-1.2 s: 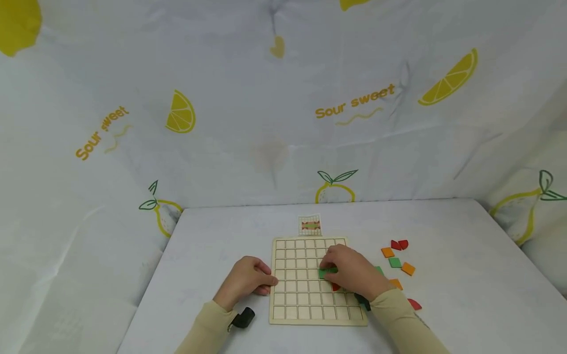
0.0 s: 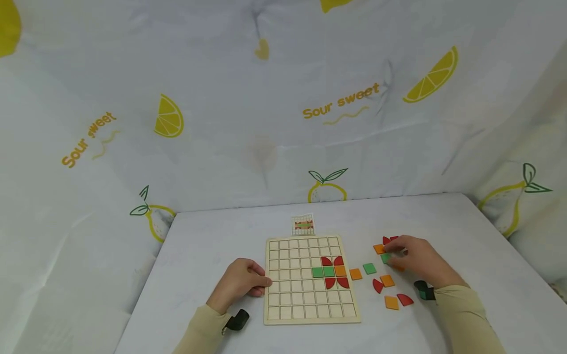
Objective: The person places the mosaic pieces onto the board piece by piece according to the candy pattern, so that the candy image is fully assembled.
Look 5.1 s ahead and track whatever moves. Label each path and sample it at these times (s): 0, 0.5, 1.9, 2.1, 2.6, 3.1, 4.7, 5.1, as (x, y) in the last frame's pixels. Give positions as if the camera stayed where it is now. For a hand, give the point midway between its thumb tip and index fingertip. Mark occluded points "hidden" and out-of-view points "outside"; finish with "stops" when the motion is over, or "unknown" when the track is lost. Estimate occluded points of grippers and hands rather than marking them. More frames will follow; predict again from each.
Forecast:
green square tile: (386, 259) (386, 258) (326, 264) (315, 267) (308, 272) stops
green square tile: (369, 268) (369, 268) (369, 268) (369, 268) (369, 268) (369, 268) (368, 267) (360, 262)
right hand: (394, 257) (397, 260) (335, 268) (324, 270) (316, 275) (315, 275) (378, 271) (370, 264)

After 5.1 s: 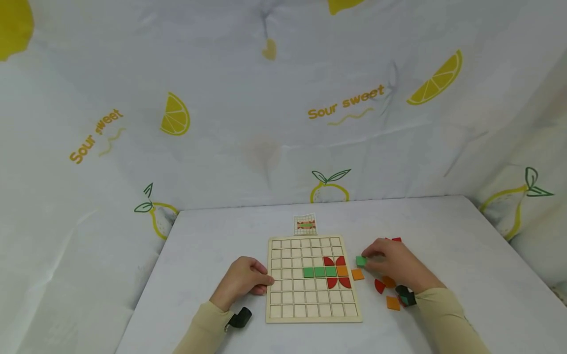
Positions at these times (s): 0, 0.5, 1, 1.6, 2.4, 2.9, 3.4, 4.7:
green square tile: (361, 262) (341, 256) (316, 259) (300, 269) stops
right hand: (371, 264) (350, 259) (324, 262) (309, 271) (306, 275) (306, 275) (306, 275) (394, 254)

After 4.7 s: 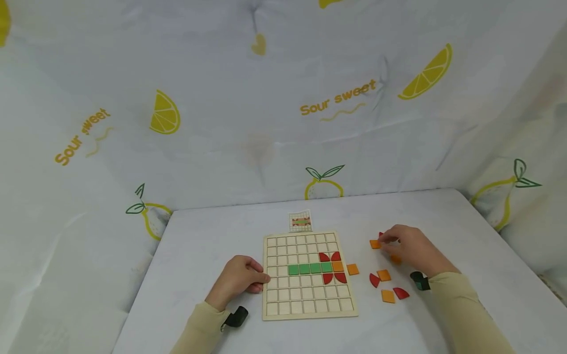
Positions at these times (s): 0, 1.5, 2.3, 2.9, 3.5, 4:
orange square tile: (376, 244) (320, 250) (312, 256) stops
right hand: (388, 248) (328, 253) (321, 260) (321, 260) (322, 259) (355, 255)

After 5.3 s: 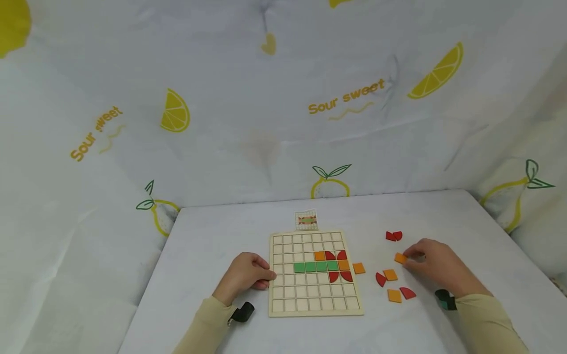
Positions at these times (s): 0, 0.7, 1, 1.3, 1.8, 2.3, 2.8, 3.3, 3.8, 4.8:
orange square tile: (400, 258) (355, 253) (337, 263) (328, 271) (325, 275) stops
right hand: (411, 263) (365, 259) (347, 268) (338, 277) (336, 280) (334, 281) (332, 282) (333, 281) (353, 266) (398, 277)

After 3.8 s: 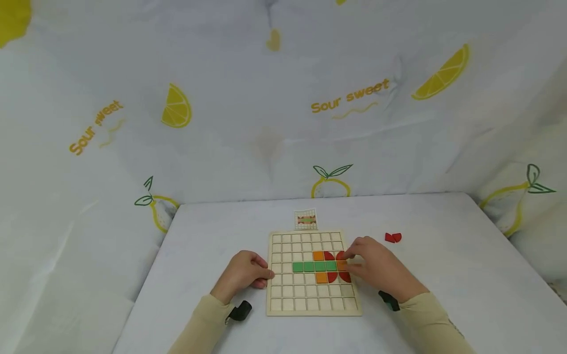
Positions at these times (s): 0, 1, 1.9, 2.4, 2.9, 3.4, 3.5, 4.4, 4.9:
orange square tile: (389, 276) (389, 276) (359, 253) (322, 248) (309, 253) stops
right hand: (352, 267) (397, 279) (368, 258) (331, 250) (316, 256) (315, 258) (315, 258) (322, 257) (383, 281)

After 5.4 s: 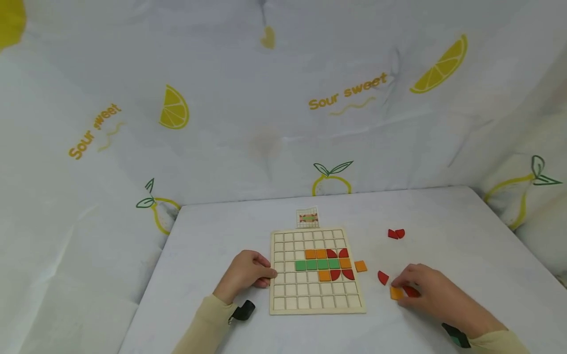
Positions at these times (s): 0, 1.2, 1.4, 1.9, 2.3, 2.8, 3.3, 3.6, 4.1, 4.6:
orange square tile: (396, 293) (331, 269) (322, 270) (314, 273) stops
right hand: (402, 297) (339, 274) (329, 275) (322, 277) (321, 279) (321, 279) (350, 261) (373, 259) (389, 275) (389, 279)

